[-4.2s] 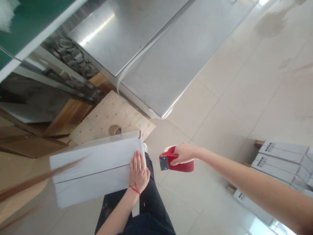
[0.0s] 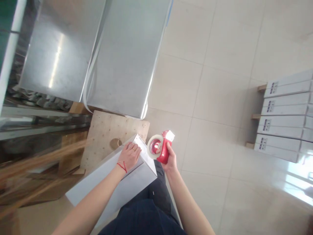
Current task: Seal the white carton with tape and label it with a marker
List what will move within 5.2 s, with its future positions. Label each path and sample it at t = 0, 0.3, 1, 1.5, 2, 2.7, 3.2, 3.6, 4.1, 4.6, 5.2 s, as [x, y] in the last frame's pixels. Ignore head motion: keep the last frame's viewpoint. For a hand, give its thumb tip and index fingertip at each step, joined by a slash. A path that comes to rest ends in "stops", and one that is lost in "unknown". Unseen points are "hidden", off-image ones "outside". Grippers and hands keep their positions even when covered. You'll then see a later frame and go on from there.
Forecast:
red tape dispenser with clear tape roll: [160, 147] [160, 147] [154, 152] [163, 174] [173, 177] [158, 200] [140, 217] [140, 218] [152, 220] [137, 232] [169, 214]
left hand: [140, 150]/[140, 152] [140, 150]/[140, 151] [140, 149]/[140, 151] [146, 156]/[141, 151] [148, 168]/[146, 158] [139, 167]/[143, 164] [137, 186]/[143, 188] [134, 199]/[136, 199] [125, 188]/[130, 189] [118, 221]/[126, 210] [139, 222]/[140, 221]
right hand: [165, 144]/[161, 142] [163, 144]/[159, 143] [161, 148]/[157, 148] [169, 169]/[162, 168] [179, 171]/[172, 170] [154, 206]/[152, 196] outside/[129, 226] outside/[131, 223] outside/[152, 221] outside [170, 210]/[176, 208]

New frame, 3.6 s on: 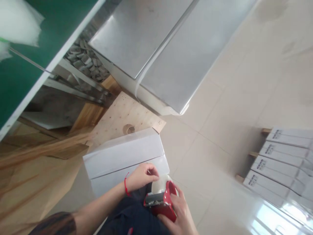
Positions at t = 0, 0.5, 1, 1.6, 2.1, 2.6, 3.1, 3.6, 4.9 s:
red tape dispenser with clear tape roll: [160, 198] [170, 204] [165, 208] [192, 205] [185, 212] outside outside [150, 169] [132, 159]
left hand: [159, 180]/[158, 180] [151, 167]/[153, 170] [158, 189]/[164, 183] [178, 196]/[175, 197] [166, 220]/[170, 221] outside outside [107, 188]/[96, 193] [97, 188]/[99, 185]
right hand: [158, 214]/[153, 200] [168, 216]/[168, 206] [167, 216]/[171, 218] [189, 201]/[194, 201] [184, 212]/[189, 208] [164, 225]/[159, 224] outside [141, 188]/[151, 171] [94, 178]/[96, 170]

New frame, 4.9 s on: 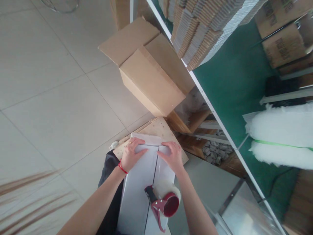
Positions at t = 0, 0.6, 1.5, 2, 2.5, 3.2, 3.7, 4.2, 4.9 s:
red tape dispenser with clear tape roll: [165, 203] [165, 203] [165, 203] [165, 203] [165, 203] [167, 195] outside outside outside
left hand: [148, 148]/[145, 145] [154, 142]/[152, 143] [164, 146]/[162, 147] [163, 146]/[162, 144] [164, 146]/[162, 144] [157, 149]/[158, 143] [177, 195]/[176, 193] [185, 233]/outside outside
right hand: [159, 148]/[162, 146] [160, 151]/[165, 144] [162, 148]/[164, 144] [161, 148]/[164, 144] [187, 183]/[187, 178] [157, 196]/[160, 199] outside outside outside

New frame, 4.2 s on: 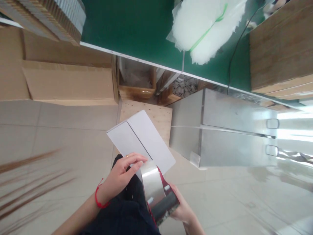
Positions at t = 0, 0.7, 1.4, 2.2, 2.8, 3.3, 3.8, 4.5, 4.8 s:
red tape dispenser with clear tape roll: [157, 193] [158, 207] [161, 216] [162, 214] [159, 210] [160, 209] [163, 208] [165, 196] [164, 194]
left hand: [141, 162]/[148, 165] [156, 193]/[161, 191] [158, 190]/[155, 198] [154, 186]/[159, 191] [150, 183]/[155, 184] [146, 181]/[148, 191] [151, 181]/[145, 188] [150, 189]/[143, 192] [151, 182]/[144, 179]
right hand: [157, 208]/[148, 188] [160, 214]/[158, 214] [164, 224]/[172, 226] [163, 229]/[176, 223] outside/[169, 221] outside/[166, 219] outside/[156, 212] [168, 220]/[161, 201] [167, 213]/[158, 197]

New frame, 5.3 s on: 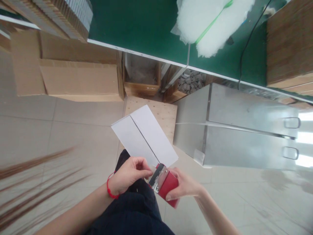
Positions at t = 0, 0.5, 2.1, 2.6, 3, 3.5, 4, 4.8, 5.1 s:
red tape dispenser with clear tape roll: [164, 185] [184, 186] [132, 133] [122, 120] [121, 118] [120, 116] [124, 118] [133, 130] [129, 124]
left hand: [156, 175]/[147, 174] [128, 150]/[120, 152] [125, 100]/[125, 102] [132, 112]/[131, 114] [124, 112]/[126, 115] [127, 120]/[123, 117] stops
right hand: [166, 202]/[160, 187] [182, 198]/[181, 190] [127, 125]/[132, 137] [119, 110]/[126, 124] unknown

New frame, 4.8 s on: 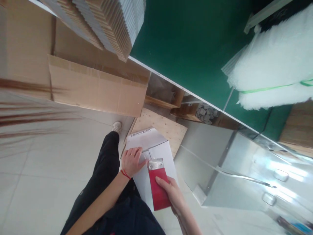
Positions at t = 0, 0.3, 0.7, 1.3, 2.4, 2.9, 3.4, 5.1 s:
red tape dispenser with clear tape roll: [159, 184] [159, 182] [164, 175] [160, 182] [161, 184] [160, 182] hidden hidden
left hand: [147, 158]/[142, 149] [146, 155]/[141, 148] [153, 174]/[158, 177] [140, 128]/[143, 131] [145, 157]/[142, 150] [141, 153]/[142, 150] [141, 154]/[142, 151] [145, 162]/[140, 163]
right hand: [156, 176]/[153, 180] [157, 174]/[153, 177] [158, 169]/[159, 175] [154, 178]/[155, 182] [154, 179]/[155, 185] [154, 178]/[155, 182] unknown

